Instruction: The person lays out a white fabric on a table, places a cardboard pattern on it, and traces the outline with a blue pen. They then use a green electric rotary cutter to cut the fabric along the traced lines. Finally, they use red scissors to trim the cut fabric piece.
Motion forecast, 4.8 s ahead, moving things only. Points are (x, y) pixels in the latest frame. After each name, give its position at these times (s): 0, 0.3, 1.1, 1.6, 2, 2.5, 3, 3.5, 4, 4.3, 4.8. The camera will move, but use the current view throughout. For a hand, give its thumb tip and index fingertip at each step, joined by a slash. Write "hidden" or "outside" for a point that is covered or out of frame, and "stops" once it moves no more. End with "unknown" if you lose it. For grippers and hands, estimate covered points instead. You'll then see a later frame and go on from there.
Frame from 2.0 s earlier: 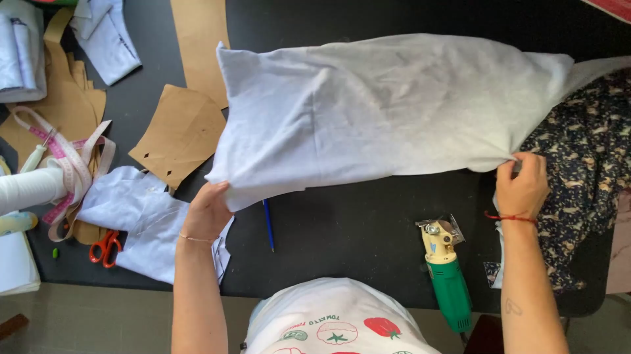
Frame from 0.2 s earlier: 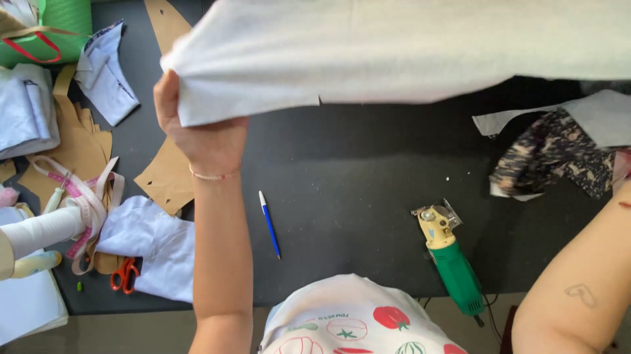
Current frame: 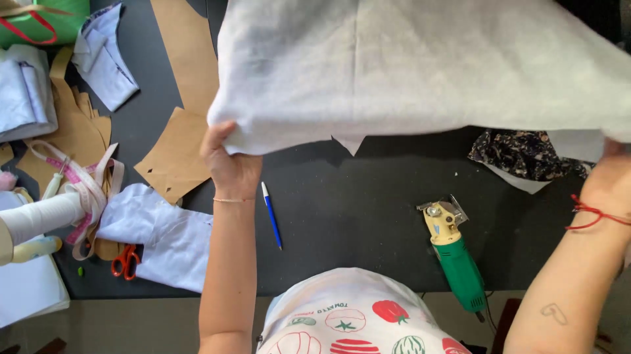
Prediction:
large white fabric: (404, 71) (408, 121) (410, 148) (400, 150) (395, 149) (387, 125) (389, 126) (385, 125) (381, 120) (374, 123) (373, 118)
left hand: (233, 128)/(227, 112) (264, 194)/(251, 178) (257, 232)/(246, 207) (245, 114)/(230, 102) (226, 95)/(225, 95) (235, 78)/(241, 61) (326, 104)/(317, 73) (315, 90)/(316, 76) (270, 64)/(269, 58) (269, 69)/(260, 65) (263, 50)/(263, 49)

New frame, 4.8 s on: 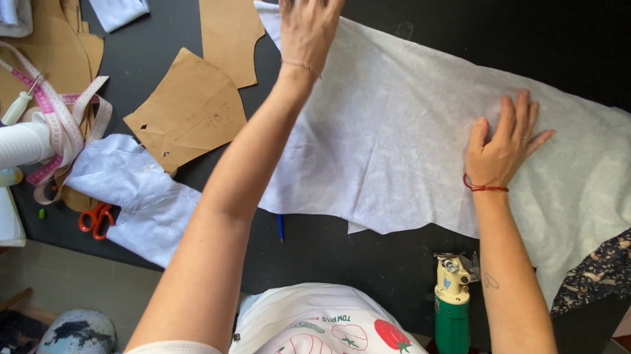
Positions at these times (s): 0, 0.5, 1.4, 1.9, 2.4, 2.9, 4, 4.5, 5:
large white fabric: (429, 143) (439, 148) (436, 157) (436, 157) (446, 166) (418, 160) (396, 162) (438, 194) (438, 194)
long folding cardboard pattern: (229, 39) (229, 39) (229, 39) (229, 39) (229, 39) (229, 39) (229, 39) (225, 19) (278, 92)
blue pen: (281, 227) hidden hidden (204, 207) (208, 220) stops
green electric rotary cutter: (453, 303) (453, 303) (449, 296) (513, 323) (503, 332) stops
left hand: (328, 13)/(330, 13) (417, 103)/(429, 71) (258, 234)/(264, 228) (218, 247)/(227, 236) (286, 203)/(275, 202) (348, 201)/(348, 197) (279, 188)/(250, 158) (231, 49)/(181, 26) (238, 53)/(246, 35)
right hand: (484, 120)/(501, 100) (558, 97)/(568, 84) (426, 317)/(474, 313) (483, 331)/(527, 341) (391, 237)/(386, 233) (373, 225)/(375, 224) (386, 210)/(415, 190) (303, 224)/(296, 213) (442, 207)/(436, 201)

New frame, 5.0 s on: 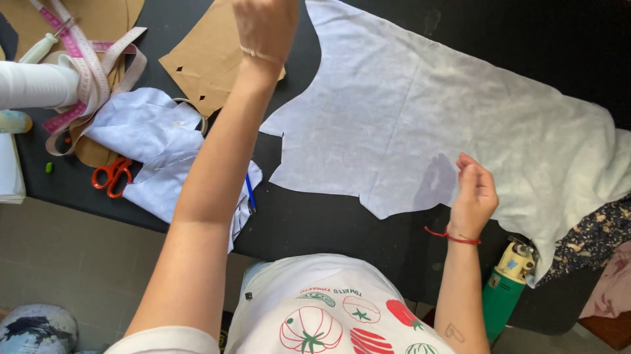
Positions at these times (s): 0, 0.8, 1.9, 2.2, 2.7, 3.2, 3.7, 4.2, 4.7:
long folding cardboard pattern: (318, 58) (380, 164) (385, 145) (388, 143) (386, 141) (386, 144) (385, 146) (383, 144) (373, 148)
left hand: (309, 6)/outside (324, 174)/(310, 140) (314, 127)/(318, 112) (316, 130)/(321, 108) (317, 132)/(334, 119) (378, 170)/(375, 137) (377, 172)/(374, 139) (367, 162)/(375, 137) (370, 170)/(372, 140)
right hand: (471, 166)/(465, 162) (433, 193)/(443, 178) (451, 164)/(463, 158) (457, 158)/(468, 153) (454, 158)/(464, 153) (461, 162)/(466, 156) (459, 161)/(465, 156) (458, 157)/(467, 154) (439, 161)/(456, 150)

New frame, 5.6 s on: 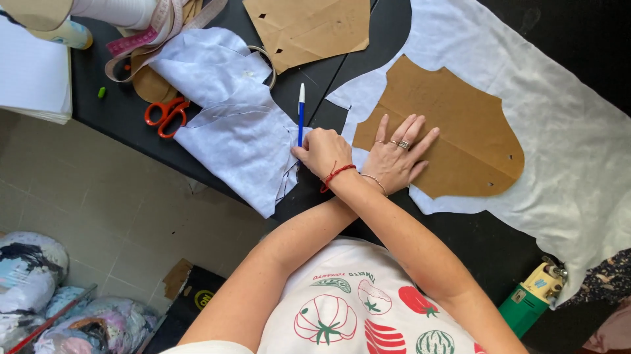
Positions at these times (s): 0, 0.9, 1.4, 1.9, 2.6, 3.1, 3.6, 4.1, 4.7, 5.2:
blue pen: (301, 118) (392, 100) (415, 86) (435, 39) (462, 67) (485, 77) (500, 79) (563, 119) (561, 174) (533, 220)
left hand: (429, 161)/(439, 131) (422, 165)/(418, 149) (426, 160)/(428, 137) (425, 163)/(436, 127) (427, 160)/(438, 128) (428, 160)/(441, 128) (429, 161)/(444, 129) (430, 163)/(445, 130) (475, 150)/(493, 142) (478, 171)/(502, 166)
right hand: (296, 151)/(306, 159) (366, 123)/(362, 115) (384, 105)/(382, 96) (404, 64)/(399, 67) (436, 58)/(429, 54) (459, 72)/(452, 67) (473, 71)/(471, 67) (540, 106)/(540, 101) (543, 157)/(546, 152) (525, 203)/(533, 197)

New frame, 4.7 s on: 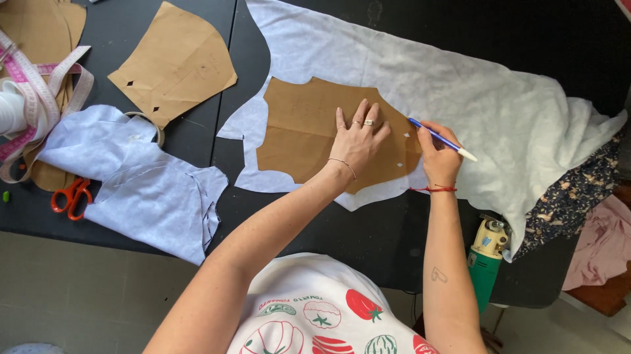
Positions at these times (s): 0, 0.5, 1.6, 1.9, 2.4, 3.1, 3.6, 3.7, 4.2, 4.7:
long folding cardboard pattern: (330, 133) (330, 133) (330, 133) (330, 133) (330, 133) (330, 133) (330, 133) (340, 134) (350, 139) (281, 180)
blue pen: (442, 139) (435, 186) (327, 177) (333, 171) (388, 186) (296, 163) (341, 188) (372, 194) (434, 253) (434, 253)
left hand: (373, 139)/(384, 127) (387, 156)/(407, 144) (276, 165)/(284, 151) (291, 178)/(285, 157) (294, 174)/(292, 154) (265, 158)/(282, 148) (270, 157)/(279, 147) (277, 162)/(265, 144) (287, 161)/(269, 148) (198, 208)/(193, 210)
right hand: (422, 128)/(423, 123) (426, 174)/(430, 166) (306, 184)/(302, 179) (312, 181)/(306, 177) (364, 192)/(361, 188) (273, 175)/(270, 171) (314, 191)/(310, 188) (349, 199)/(347, 203) (458, 258)/(465, 275) (470, 265)/(500, 273)

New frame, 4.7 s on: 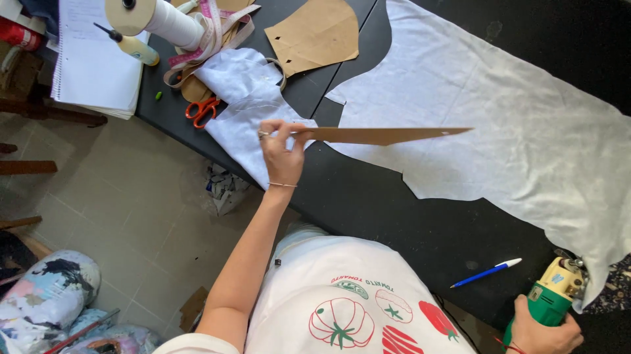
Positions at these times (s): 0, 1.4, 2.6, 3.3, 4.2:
long folding cardboard pattern: (375, 135) (288, 123) stops
green electric rotary cutter: (550, 297) (410, 224) (422, 184) (454, 178) (507, 191)
left hand: (308, 129)/(305, 128) (403, 174)/(412, 175) (405, 155)/(412, 160) (407, 160)/(412, 162) (410, 171)/(412, 173)
right hand: (526, 298)/(562, 317) (394, 210)/(421, 222) (426, 170)/(430, 184) (461, 161)/(460, 182) (481, 165)/(501, 183)

